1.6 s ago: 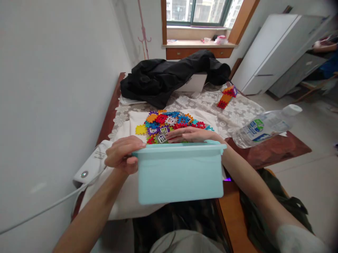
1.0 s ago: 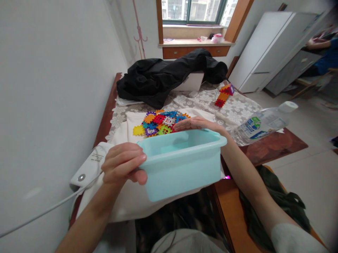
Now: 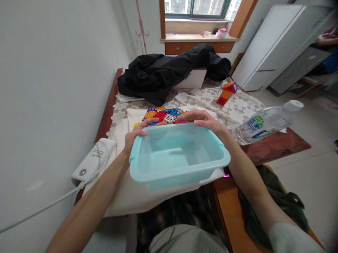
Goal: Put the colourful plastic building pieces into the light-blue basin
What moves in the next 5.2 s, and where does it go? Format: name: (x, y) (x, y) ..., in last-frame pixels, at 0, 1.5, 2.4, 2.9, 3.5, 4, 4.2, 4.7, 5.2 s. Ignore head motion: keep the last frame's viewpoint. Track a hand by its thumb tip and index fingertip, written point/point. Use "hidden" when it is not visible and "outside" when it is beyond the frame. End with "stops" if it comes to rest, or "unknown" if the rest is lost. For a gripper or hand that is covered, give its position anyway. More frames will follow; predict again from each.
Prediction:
red and blue window pieces: hidden (183, 118) (183, 120) (183, 117) (187, 133) (167, 171) stops
left hand: (147, 135)/(158, 120) (148, 138)/(159, 126) (148, 138)/(158, 128) stops
right hand: (192, 125)/(182, 119) (187, 115)/(185, 113) (183, 120)/(180, 119) (184, 117)/(185, 115) (195, 122)/(194, 122) (181, 127)/(177, 120) (182, 127)/(178, 121) (181, 126)/(177, 120) (180, 127)/(174, 119)

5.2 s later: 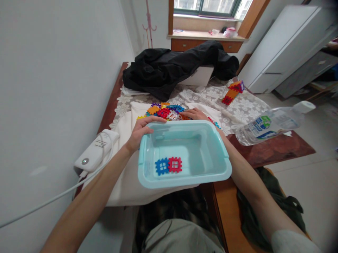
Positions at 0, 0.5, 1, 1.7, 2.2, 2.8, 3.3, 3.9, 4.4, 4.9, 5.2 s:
orange window pieces: hidden hidden (182, 115) (188, 109) (194, 115) (213, 106) (165, 169) stops
grey window and light-blue pieces: hidden hidden hidden hidden hidden hidden hidden (175, 114) (176, 116) (176, 116) (176, 106)
right hand: (183, 123)/(178, 115) (184, 124)/(179, 115) (184, 120)/(181, 113) (192, 110)/(191, 105) (194, 110)/(195, 107) (219, 90)/(223, 84) (177, 101)/(173, 98) (178, 115)/(174, 112) (179, 118)/(170, 110) (179, 119)/(175, 114) (177, 109)/(174, 103)

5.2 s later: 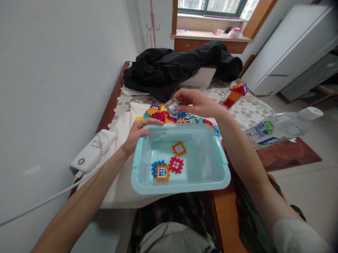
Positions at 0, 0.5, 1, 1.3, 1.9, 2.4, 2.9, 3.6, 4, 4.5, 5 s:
grey window and light-blue pieces: (174, 108) (165, 141) (164, 140) (169, 139) (193, 162) stops
grey and blue building pieces: hidden hidden hidden hidden hidden hidden (191, 115) (198, 114) (198, 115) (201, 116) (209, 114)
right hand: (175, 112)/(173, 105) (169, 144)/(171, 140) (170, 147)/(171, 140) (174, 144)/(171, 134) (191, 108)/(187, 106) (187, 116)/(187, 116) (186, 115)/(186, 113) (192, 104)/(196, 110) (195, 103)/(197, 110) (198, 102)/(198, 110) (218, 92)/(206, 105)

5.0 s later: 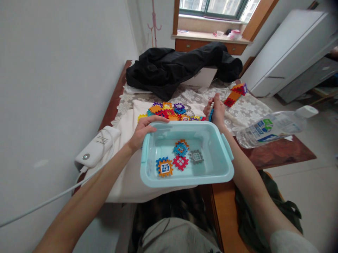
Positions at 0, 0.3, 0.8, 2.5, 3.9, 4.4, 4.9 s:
grey and blue building pieces: (211, 112) (222, 112) (211, 125) (196, 163) stops
orange window and turquoise pieces: hidden hidden hidden (188, 118) (195, 109) (202, 103) (184, 146)
right hand: (221, 91)/(209, 104) (225, 87)/(217, 101) (209, 97)/(206, 115) (194, 152)/(187, 138) (189, 112)/(188, 106) (200, 105)/(203, 97) (209, 111)/(197, 114)

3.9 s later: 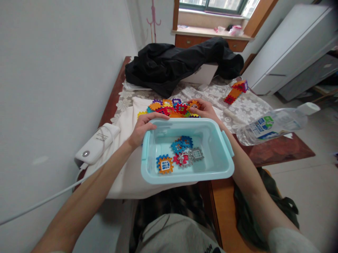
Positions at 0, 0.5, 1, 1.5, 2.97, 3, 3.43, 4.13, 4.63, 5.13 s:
orange window and turquoise pieces: (194, 106) (202, 100) (184, 143) (176, 147) stops
solid orange and red square pieces: hidden hidden hidden (184, 115) (186, 163) stops
right hand: (189, 109)/(188, 103) (200, 101)/(203, 94) (209, 108)/(197, 111) (183, 118)/(180, 116) (181, 118)/(180, 114) (181, 117)/(181, 113) (182, 117)/(182, 110) (183, 114)/(186, 113) (191, 121)/(187, 117) (190, 108)/(193, 107)

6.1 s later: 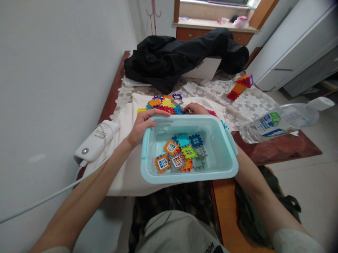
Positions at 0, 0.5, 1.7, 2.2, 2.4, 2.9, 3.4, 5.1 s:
grey window and yellow pieces: (190, 111) (193, 110) (201, 108) (201, 110) (203, 110) (211, 109) (225, 108) (197, 141)
right hand: (185, 118)/(182, 114) (184, 112)/(186, 111) (193, 100)/(196, 106) (193, 99)/(204, 112) (202, 93)/(207, 109) (225, 81)/(216, 103) (228, 83)/(221, 102) (181, 118)/(179, 113)

